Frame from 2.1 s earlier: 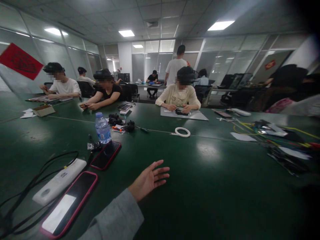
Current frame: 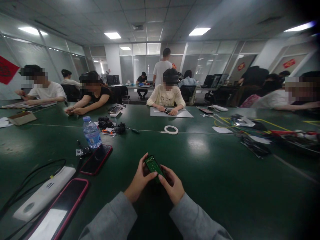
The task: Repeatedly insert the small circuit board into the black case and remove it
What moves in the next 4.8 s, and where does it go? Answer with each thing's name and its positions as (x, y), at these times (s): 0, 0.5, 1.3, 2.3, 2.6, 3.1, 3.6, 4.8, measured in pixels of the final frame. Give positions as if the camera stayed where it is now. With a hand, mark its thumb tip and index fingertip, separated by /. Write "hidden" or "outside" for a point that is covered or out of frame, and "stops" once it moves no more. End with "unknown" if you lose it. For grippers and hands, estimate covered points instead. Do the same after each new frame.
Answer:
small green circuit board with screen: (154, 169) hidden hidden (139, 171) stops
black plastic case: (155, 171) (148, 177) (150, 177) (165, 166) (164, 167) stops
left hand: (156, 173)/(148, 155) (137, 161)/(153, 164) (137, 162)/(152, 165) (132, 157)/(146, 156) stops
right hand: (160, 176)/(161, 166) (150, 188)/(150, 171) (151, 185)/(157, 169) (166, 171)/(170, 162) (165, 171)/(168, 163) (162, 173)/(169, 164) (165, 173)/(169, 161) (166, 174)/(169, 162)

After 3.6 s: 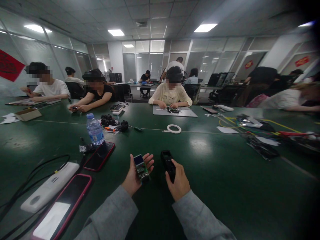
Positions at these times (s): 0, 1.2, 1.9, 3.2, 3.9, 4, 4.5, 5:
small green circuit board with screen: (142, 168) (143, 170) (143, 170) (144, 169) (144, 166) (144, 167) (145, 165) (152, 162)
left hand: (134, 155)/(148, 154) (134, 155)/(148, 155) (134, 154)/(148, 155) (136, 155)/(149, 155) (136, 154)/(146, 155) (137, 154)/(146, 155) (141, 155)/(146, 155) (138, 154)/(149, 152)
right hand: (168, 171)/(172, 160) (168, 172)/(172, 161) (168, 171)/(172, 160) (164, 178)/(166, 160) (168, 173)/(172, 166) (168, 172)/(174, 164) (152, 181)/(153, 168) (152, 175)/(159, 163)

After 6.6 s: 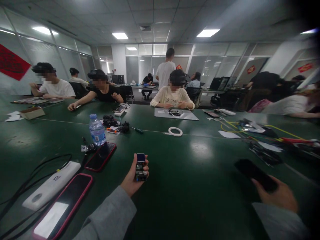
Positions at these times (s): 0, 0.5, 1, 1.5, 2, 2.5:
small green circuit board with screen: (141, 167) (142, 170) (147, 170) (147, 163) (153, 160) (160, 162)
left hand: (137, 156)/(146, 156) (138, 155)/(151, 157) (141, 157)/(152, 158) (136, 155)/(148, 156) (136, 154)/(147, 151) (148, 160)/(147, 154)

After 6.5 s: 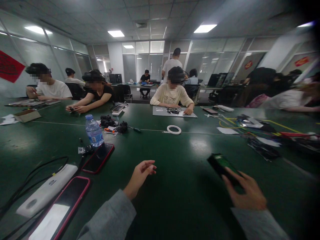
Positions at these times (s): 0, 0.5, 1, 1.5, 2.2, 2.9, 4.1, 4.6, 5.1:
small green circuit board with screen: (225, 165) (156, 168) (157, 168) hidden hidden hidden (143, 170) (149, 176) (148, 180)
black plastic case: (225, 170) (156, 171) (158, 170) (159, 170) (148, 170) (153, 174) (165, 168) (169, 166) (169, 166)
left hand: (153, 167)/(155, 163) (154, 168)/(149, 158) (155, 169)/(149, 155) (151, 164)/(155, 162) (138, 159)/(150, 160) (143, 161)/(154, 160) (135, 156)/(148, 158) (143, 159)/(155, 165) (146, 162)/(156, 172)
right hand: (231, 179)/(232, 171) (158, 180)/(163, 167) (161, 174)/(161, 168) (163, 177)/(166, 165) (147, 195)/(148, 175) (153, 187)/(157, 167) (168, 174)/(168, 162) (160, 173)/(158, 162) (155, 176)/(154, 165)

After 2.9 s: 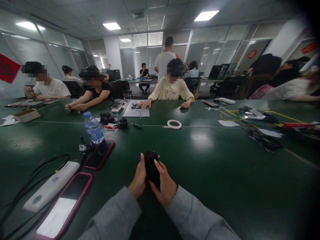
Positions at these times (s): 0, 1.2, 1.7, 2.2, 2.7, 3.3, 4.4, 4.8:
small green circuit board with screen: hidden (143, 164) (149, 170) (148, 173) (149, 173) (153, 170) (145, 163) (144, 161)
black plastic case: (153, 168) (166, 161) (169, 159) (169, 159) (169, 159) (169, 159) (169, 161) (162, 163)
left hand: (142, 155)/(154, 154) (135, 151)/(148, 152) (143, 153)/(155, 159) (146, 156)/(156, 166) (147, 155)/(156, 167) (149, 159)/(157, 163) (141, 153)/(148, 155) (139, 153)/(148, 152)
right hand: (153, 180)/(157, 161) (168, 167)/(168, 156) (160, 167)/(158, 156) (156, 170)/(154, 159) (155, 170)/(154, 160) (159, 166)/(158, 156) (168, 168)/(173, 154) (172, 162)/(164, 163)

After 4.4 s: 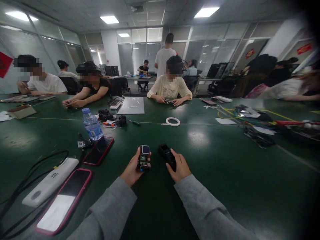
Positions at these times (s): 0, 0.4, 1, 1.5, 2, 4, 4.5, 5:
black plastic case: (167, 157) (161, 159) (161, 160) (161, 160) (165, 161) hidden (303, 171) (303, 171)
left hand: (140, 149)/(148, 151) (138, 149)/(147, 148) (138, 148)/(148, 146) (138, 148)/(148, 146) (136, 148)/(146, 146) (138, 149)/(146, 148) (142, 150)/(151, 155) (145, 151)/(153, 158)
right hand: (167, 163)/(171, 150) (171, 157)/(162, 159) (162, 166)/(160, 159) (162, 167)/(159, 159) (171, 155)/(170, 149) unknown

